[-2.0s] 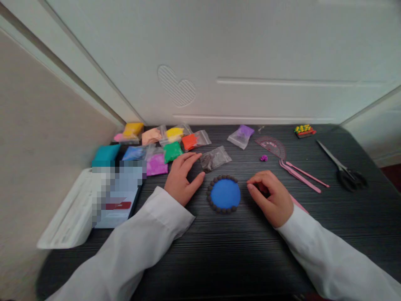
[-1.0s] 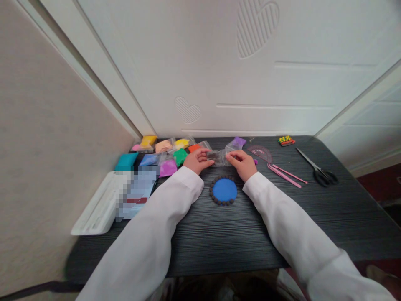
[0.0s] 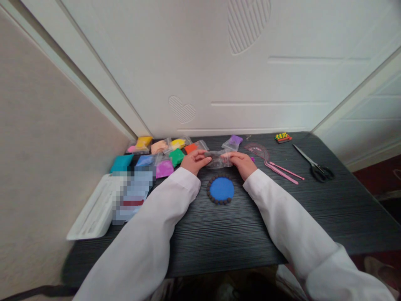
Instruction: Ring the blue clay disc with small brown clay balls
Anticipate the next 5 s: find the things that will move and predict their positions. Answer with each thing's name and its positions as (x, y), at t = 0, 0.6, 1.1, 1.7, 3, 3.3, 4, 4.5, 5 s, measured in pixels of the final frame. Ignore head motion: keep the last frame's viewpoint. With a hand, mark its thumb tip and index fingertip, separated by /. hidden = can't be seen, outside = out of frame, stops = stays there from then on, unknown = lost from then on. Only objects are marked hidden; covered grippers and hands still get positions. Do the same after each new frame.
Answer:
right hand: (228, 158)/(221, 156) (221, 157)/(217, 152) (220, 159)/(217, 152) (223, 157)/(217, 152) (218, 159)/(216, 155) (217, 160)/(215, 156) (221, 161)/(219, 155) (218, 162)/(215, 158) (218, 163)/(215, 160)

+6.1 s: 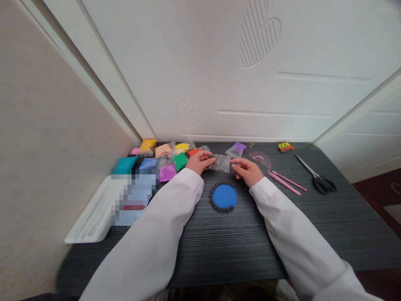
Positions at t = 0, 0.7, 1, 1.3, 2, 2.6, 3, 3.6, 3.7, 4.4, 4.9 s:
clear bag of brown clay: (220, 163) (230, 163) (225, 161) (218, 162) (217, 161) (217, 161) (217, 161) (218, 162) (218, 162) (221, 165) (221, 166)
small piece of brown clay: hidden hidden hidden (248, 160) (257, 166) (264, 167) hidden hidden hidden (260, 169) (251, 168)
left hand: (217, 159)/(213, 156) (228, 162)/(223, 158) (222, 158)/(216, 156) (215, 160)/(210, 157) (214, 159)/(208, 156) (213, 159)/(208, 156) (214, 159)/(209, 156) (214, 159)/(209, 156) (215, 159)/(210, 156) (218, 164)/(214, 157) (218, 164)/(215, 158)
right hand: (232, 167)/(230, 163) (231, 170)/(228, 165) (239, 160)/(237, 160) (252, 153)/(246, 156) (257, 169)/(257, 162) (272, 155)/(263, 172) (265, 157)/(270, 173) (257, 165)/(253, 159) (259, 163)/(255, 159) (263, 159)/(255, 170) (250, 167)/(250, 164)

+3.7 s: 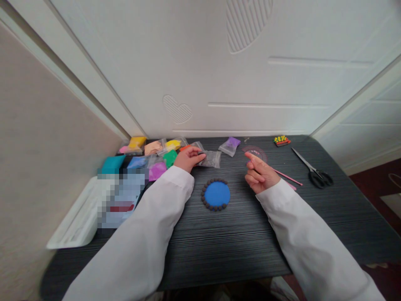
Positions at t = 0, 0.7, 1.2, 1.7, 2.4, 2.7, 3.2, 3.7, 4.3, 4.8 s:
clear bag of brown clay: (210, 159) (213, 161) (214, 162) (215, 161) (232, 160) (232, 163) (231, 164) (235, 168) stops
small piece of brown clay: hidden (252, 166) (244, 164) (235, 175) stops
left hand: (206, 156)/(202, 153) (210, 161)/(206, 154) (210, 161)/(208, 155) (210, 159)/(206, 155) (230, 163)/(228, 163) (228, 162)/(220, 166) (226, 162)/(222, 170) (229, 168)/(224, 172) (229, 174)/(227, 169) (231, 175)/(230, 170)
right hand: (252, 159)/(248, 154) (256, 154)/(247, 167) (243, 163)/(244, 159) (236, 177)/(232, 174) (246, 164)/(246, 163) (242, 168)/(239, 169) (244, 169)/(236, 163) (242, 170)/(233, 164) (238, 174)/(230, 167) (234, 176)/(230, 170)

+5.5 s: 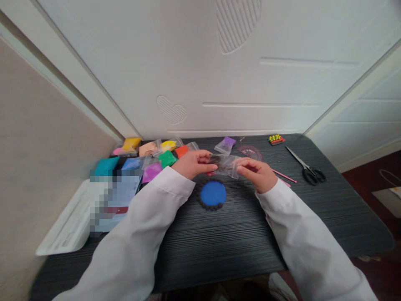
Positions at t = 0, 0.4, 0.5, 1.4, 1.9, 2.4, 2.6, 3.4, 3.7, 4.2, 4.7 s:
clear bag of brown clay: (224, 165) (220, 165) (221, 166) (225, 167) (206, 155) (206, 160) (208, 160) stops
small piece of brown clay: (232, 174) (232, 174) (232, 174) (232, 174) (232, 174) (232, 174) (231, 175) (220, 185) (213, 196) (212, 199) (229, 176)
left hand: (218, 169)/(215, 162) (215, 168)/(212, 162) (217, 170)/(214, 164) (227, 173)/(222, 166) (207, 160)/(203, 154) (206, 160)/(203, 159) (205, 159)/(202, 155) (203, 157)/(202, 154) stops
right hand: (240, 168)/(237, 168) (235, 171)/(230, 163) (233, 173)/(227, 165) (229, 176)/(225, 171) (253, 157)/(246, 157) (233, 176)/(228, 172) (232, 177)/(229, 175) (224, 188)/(225, 188) (217, 197)/(217, 197) (216, 200)/(217, 199) (235, 169)/(237, 172)

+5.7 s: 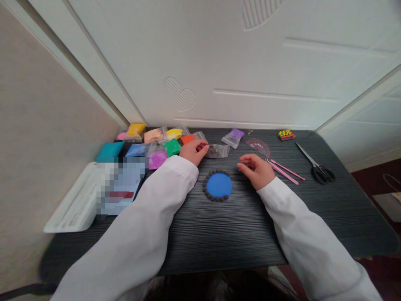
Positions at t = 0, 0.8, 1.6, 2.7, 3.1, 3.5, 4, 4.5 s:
small piece of brown clay: (242, 163) (237, 164) (239, 163) (231, 172) (229, 173) (228, 173) (237, 164) (244, 170)
left hand: (209, 147)/(209, 146) (216, 180)/(218, 169) (216, 180)/(220, 164) (222, 175)/(227, 169) (224, 174)/(227, 171) (224, 174)/(227, 172) (217, 163)/(218, 160) (205, 163)/(206, 156)
right hand: (238, 165)/(240, 161) (237, 168)/(232, 163) (237, 166)/(233, 162) (231, 177)/(229, 172) (231, 177)/(229, 175) (231, 177)/(229, 175) (240, 167)/(239, 158) (244, 175)/(244, 168)

